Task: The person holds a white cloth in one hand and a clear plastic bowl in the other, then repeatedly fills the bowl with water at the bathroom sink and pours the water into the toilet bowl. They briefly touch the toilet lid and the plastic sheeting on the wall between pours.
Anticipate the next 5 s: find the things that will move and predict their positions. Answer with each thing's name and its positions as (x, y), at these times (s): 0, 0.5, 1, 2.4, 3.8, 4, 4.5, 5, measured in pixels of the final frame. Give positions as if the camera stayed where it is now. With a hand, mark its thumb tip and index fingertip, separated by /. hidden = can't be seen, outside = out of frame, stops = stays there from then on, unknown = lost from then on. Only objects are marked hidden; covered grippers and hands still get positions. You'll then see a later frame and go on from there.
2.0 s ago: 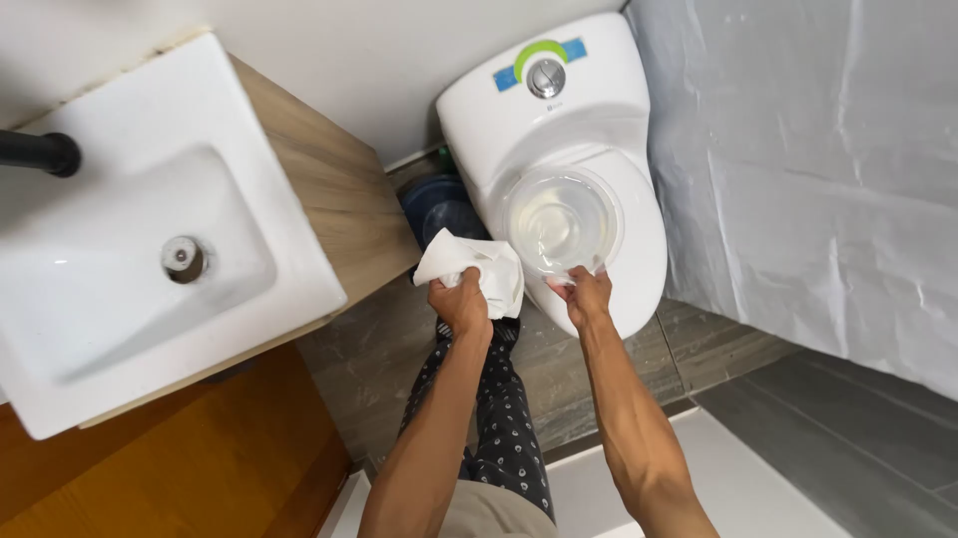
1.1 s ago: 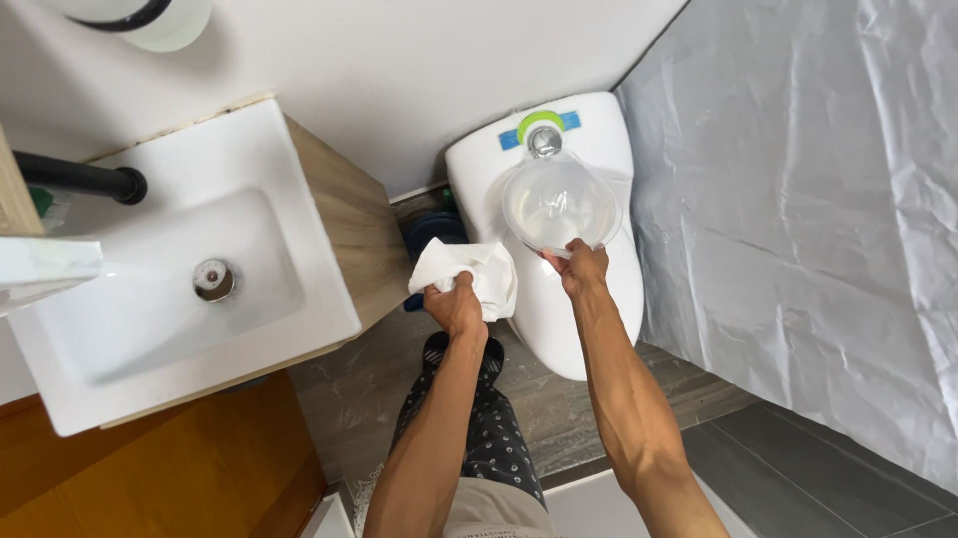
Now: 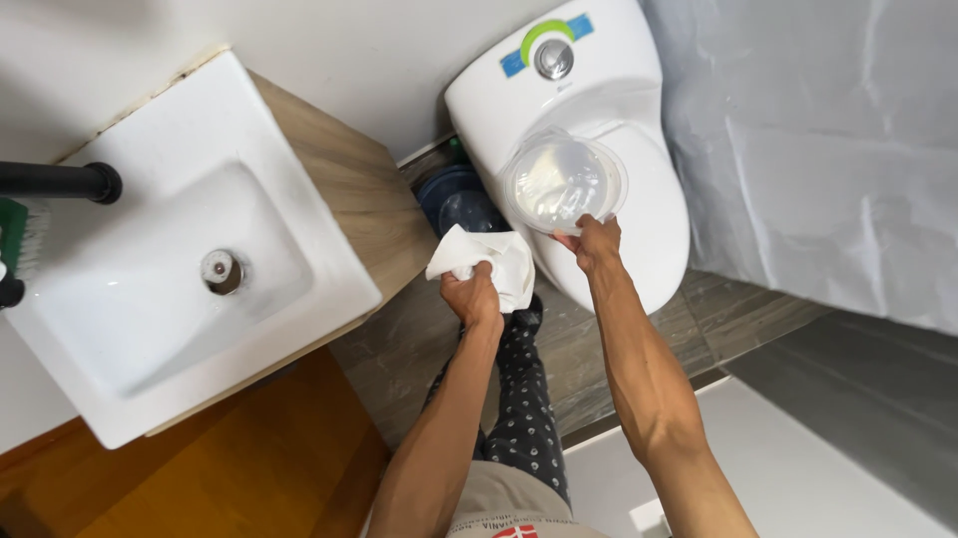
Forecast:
white cloth: (485, 263) (486, 279) (519, 294) (524, 295) (504, 195) (494, 154) (533, 45) (544, 42)
clear plastic bowl: (566, 184) (558, 217) (598, 276) (630, 260) (639, 20) (665, 19) (678, 108) (652, 146)
left hand: (489, 262)/(471, 246) (494, 281)/(480, 264) (538, 309)/(520, 291) (537, 305)/(518, 286) (512, 167)/(491, 164) (515, 120)/(495, 120) outside outside/(534, 25)
right hand: (579, 220)/(590, 217) (567, 252)/(571, 245) (603, 310)/(606, 304) (636, 284)/(677, 288) (644, 66)/(715, 20) (664, 67)/(732, 37) (681, 147)/(727, 131) (655, 179)/(696, 172)

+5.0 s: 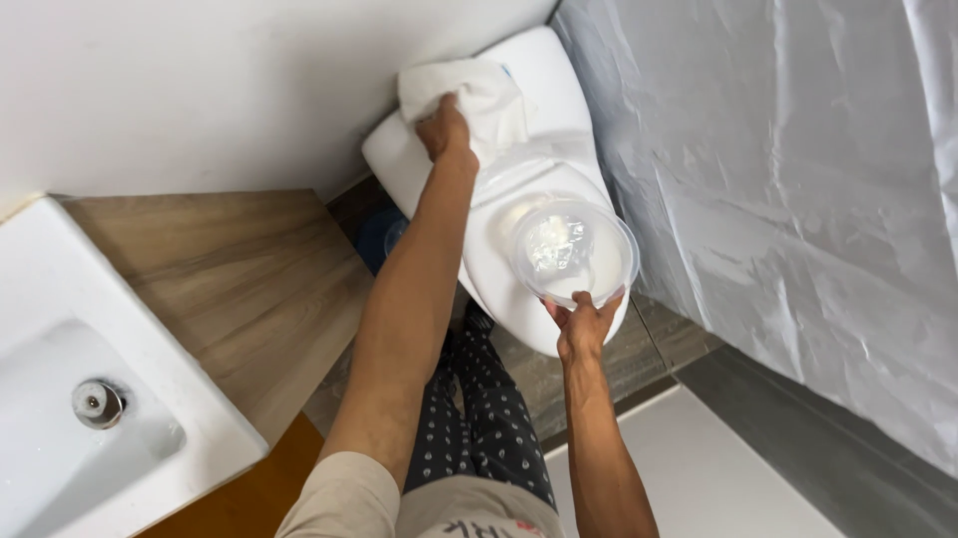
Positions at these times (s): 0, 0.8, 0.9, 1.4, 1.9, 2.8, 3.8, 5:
white cloth: (465, 102) (439, 87) stops
clear plastic bowl: (573, 254) (597, 384) (598, 401) (596, 433) (624, 449) (631, 436) (643, 490) (601, 230)
white toilet lid: (548, 266) (548, 266) (548, 266) (543, 276) (544, 282) (545, 290) (546, 351) (439, 245)
left hand: (451, 91)/(437, 114) (525, 347)/(509, 314) (532, 378)/(531, 344) (563, 369)/(583, 359) (559, 373)/(588, 356) (568, 372)/(588, 363) (534, 368)/(588, 368) (426, 293)/(364, 229)
right hand: (575, 297)/(622, 280) (583, 425)/(608, 428) (583, 442)/(607, 447) (580, 465)/(598, 474) (613, 483)/(651, 487) (626, 471)/(663, 466) outside/(707, 532) (637, 193)/(738, 174)

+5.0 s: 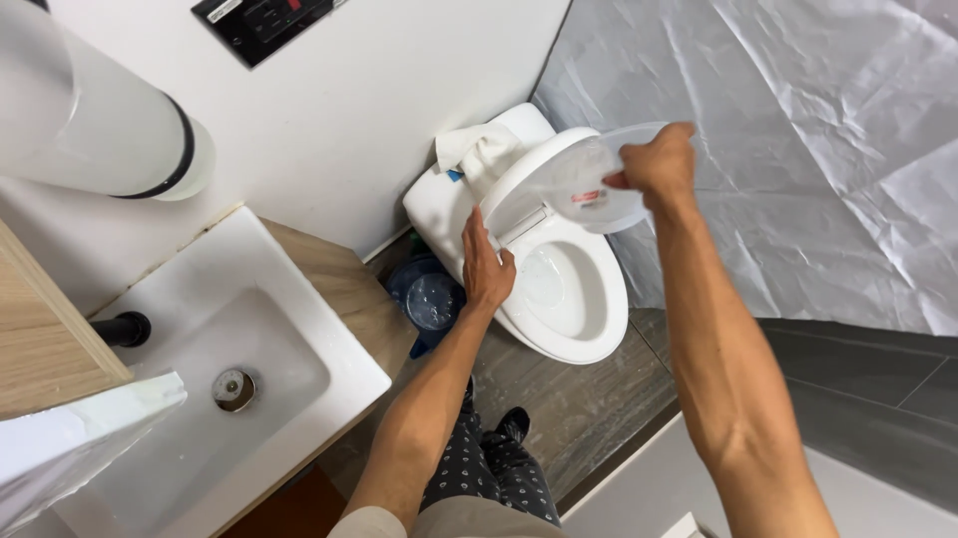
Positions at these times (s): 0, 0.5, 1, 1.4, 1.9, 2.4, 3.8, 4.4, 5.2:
clear plastic bowl: (614, 176) (577, 176) (558, 145) (561, 141) (564, 152) (564, 237) (55, 435) (115, 364) (120, 343)
white toilet lid: (536, 179) (489, 192) stops
left hand: (504, 251)/(472, 205) (504, 279)/(474, 238) (510, 292)/(482, 255) (510, 294)/(484, 260) (512, 292)/(487, 259) (515, 302)/(485, 262) (147, 482)/(91, 494) (190, 416)/(125, 403) (197, 396)/(82, 388)
right hand: (629, 149)/(674, 140) (603, 134)/(659, 99) (540, 125)/(573, 58) (519, 128)/(533, 51) (526, 151)/(532, 77) (584, 239)/(626, 198) (51, 378)/(66, 340) (61, 240)/(77, 245) (185, 377)/(212, 297)

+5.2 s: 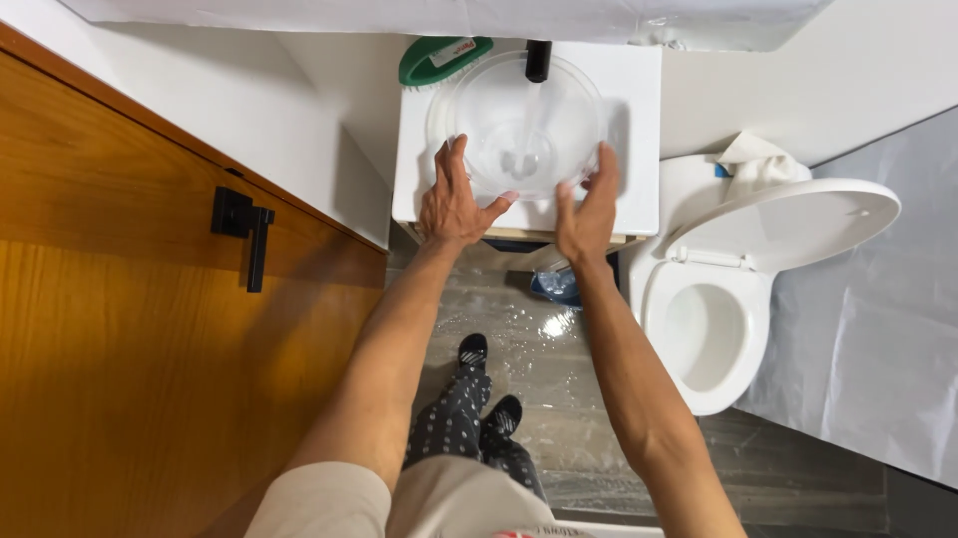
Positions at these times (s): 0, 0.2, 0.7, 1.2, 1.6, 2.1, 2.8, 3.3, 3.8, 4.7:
left hand: (513, 198)/(460, 135) (508, 197)/(452, 138) (501, 197)/(441, 134) stops
right hand: (561, 178)/(608, 145) (515, 205)/(584, 147) (512, 191)/(576, 144) (514, 189)/(575, 142) (515, 188)/(577, 143) (515, 187)/(576, 142) (512, 187)/(574, 144) (512, 186)/(575, 143) stops

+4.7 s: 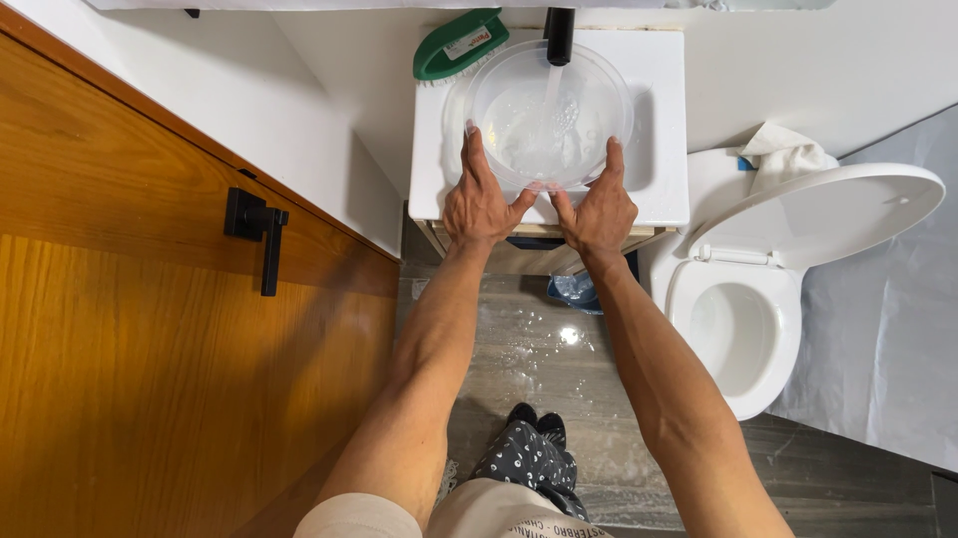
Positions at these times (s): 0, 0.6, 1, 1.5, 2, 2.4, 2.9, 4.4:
right hand: (548, 183)/(619, 139) (548, 183)/(618, 140) (547, 183)/(617, 141) (549, 182)/(618, 140) (549, 181)/(620, 139) (550, 180)/(623, 139) (549, 183)/(623, 142) (545, 46)/outside

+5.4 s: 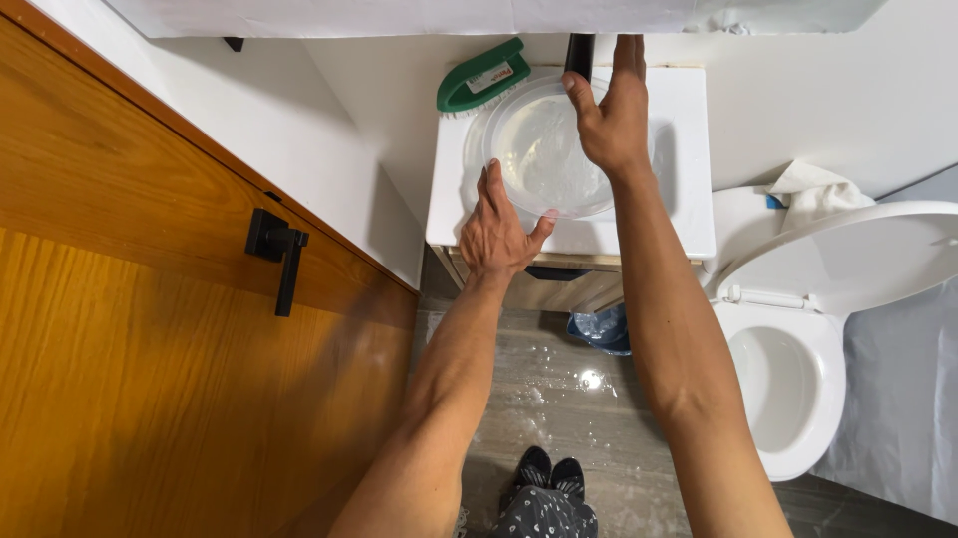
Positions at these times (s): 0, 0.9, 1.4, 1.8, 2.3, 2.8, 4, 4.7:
clear plastic bowl: (560, 146) (575, 159) (607, 207) (661, 252) (761, 386) (781, 490) (695, 388) (743, 398)
left hand: (553, 212)/(490, 161) (561, 230)/(506, 176) (577, 266)/(551, 230) (615, 316)/(599, 280) (691, 430)/(698, 382) (719, 498)/(735, 466) (657, 368)/(651, 339) (668, 382)/(663, 356)
right hand: (563, 76)/(611, 17) (615, 194)/(614, 197) (634, 253)/(625, 251) (677, 309)/(671, 310) (747, 452)/(734, 421) outside/(754, 513) (691, 417)/(698, 413) (730, 419)/(727, 418)

